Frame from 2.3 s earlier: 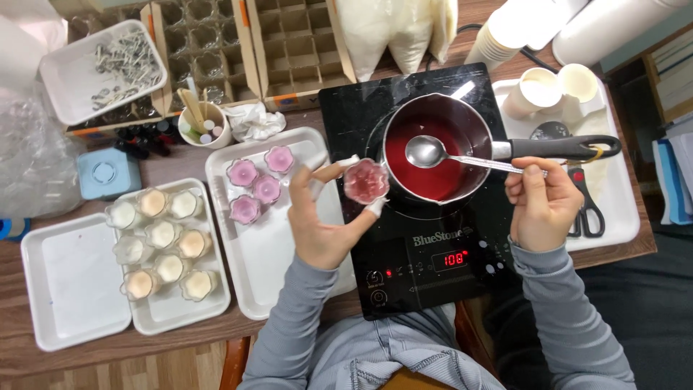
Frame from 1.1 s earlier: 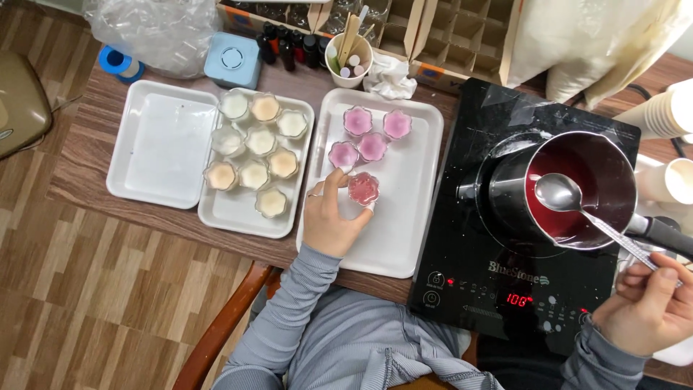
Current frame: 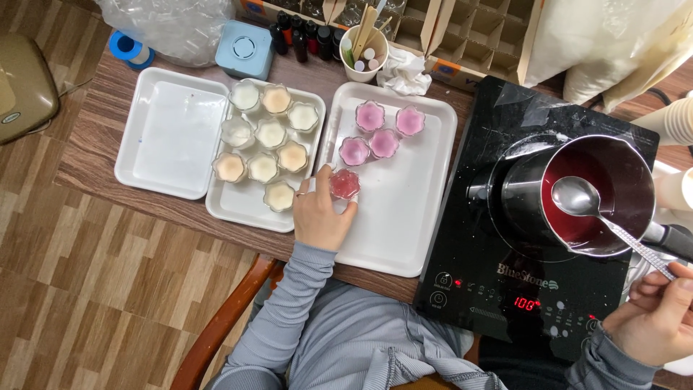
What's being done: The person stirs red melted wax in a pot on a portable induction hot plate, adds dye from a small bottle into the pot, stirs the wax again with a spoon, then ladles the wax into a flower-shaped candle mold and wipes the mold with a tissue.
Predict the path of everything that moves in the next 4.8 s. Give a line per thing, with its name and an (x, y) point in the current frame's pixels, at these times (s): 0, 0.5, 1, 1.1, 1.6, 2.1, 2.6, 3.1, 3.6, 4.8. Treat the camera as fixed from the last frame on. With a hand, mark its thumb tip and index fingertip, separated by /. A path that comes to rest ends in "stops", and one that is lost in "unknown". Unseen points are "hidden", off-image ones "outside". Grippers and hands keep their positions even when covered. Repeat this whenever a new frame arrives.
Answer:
metal spoon: (612, 226) (634, 232) (644, 229) (645, 229) (635, 226) outside outside (661, 274) (677, 268) (677, 268)
left hand: (351, 199)/(328, 166) (396, 195)/(376, 159) (507, 207)/(512, 168) (515, 210)/(523, 170) (530, 214)/(542, 175) (530, 221)/(539, 187) (531, 225)/(540, 197) (474, 206)/(470, 178) (420, 185)/(409, 159) (389, 88)/(369, 31)
right hand: (684, 284)/(666, 276) (684, 293)/(670, 283) (668, 282)/(669, 281) (668, 279)/(666, 274) (681, 282)/(676, 272) outside outside (647, 300)/(647, 291) (692, 313)/(691, 304) (412, 1)/outside

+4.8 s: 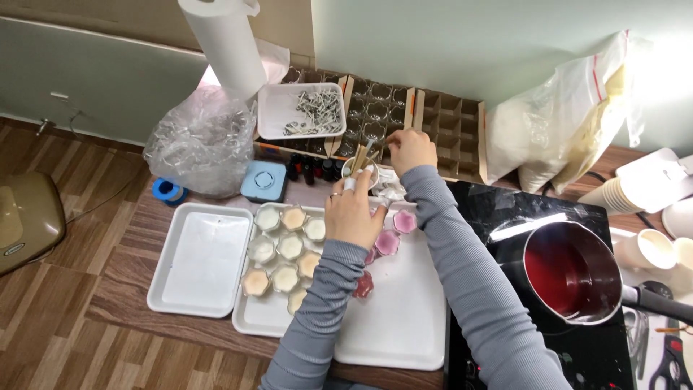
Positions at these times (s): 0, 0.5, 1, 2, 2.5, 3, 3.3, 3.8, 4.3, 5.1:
empty clear flower-shaped glass mold: hidden hidden (375, 133) (380, 232) (370, 261) (370, 259) (380, 258) (402, 301) (410, 311) (425, 327)
crumpled white tissue: (390, 186) (390, 186) (390, 186) (390, 186) (390, 186) (388, 177) (415, 202) (433, 319) (426, 322) (446, 339)
left hand: (383, 205)/(366, 168) (372, 212)/(357, 175) (372, 211)/(354, 178) (389, 247)/(365, 204) (390, 275)/(361, 242) (388, 276)/(364, 244) (399, 277)/(374, 239) (418, 323)/(406, 276) (413, 327)/(423, 290) (428, 342)/(436, 304)
right hand: (391, 144)/(388, 141) (381, 136)/(374, 136) (385, 141)/(375, 141) (394, 226)/(386, 224) (396, 204)/(397, 198) (402, 183)/(397, 183) (436, 195)/(446, 181) (430, 322)/(443, 310) (433, 343)/(408, 320) (433, 351)/(430, 338)

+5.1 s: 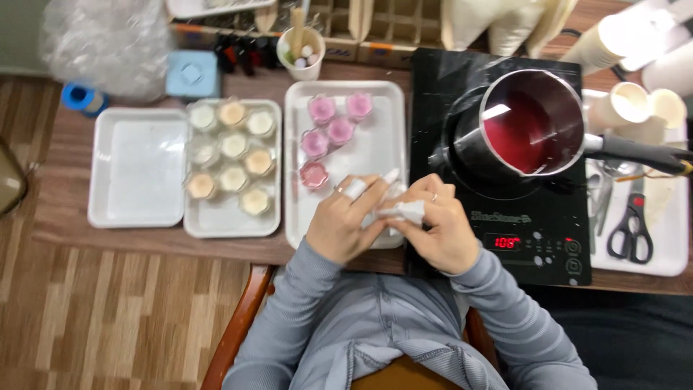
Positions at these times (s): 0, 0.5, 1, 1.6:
empty clear flower-shaped glass mold: (381, 202) (376, 204) (385, 187) (397, 183)
crumpled white tissue: (401, 208) (399, 221) (407, 205) (428, 201)
left hand: (386, 217)/(389, 175) (376, 206)/(386, 186) (392, 203)/(381, 170) (383, 207)/(384, 166)
right hand: (391, 223)/(385, 210) (379, 232)/(388, 215) (395, 218)/(386, 200) (399, 208)/(410, 204)

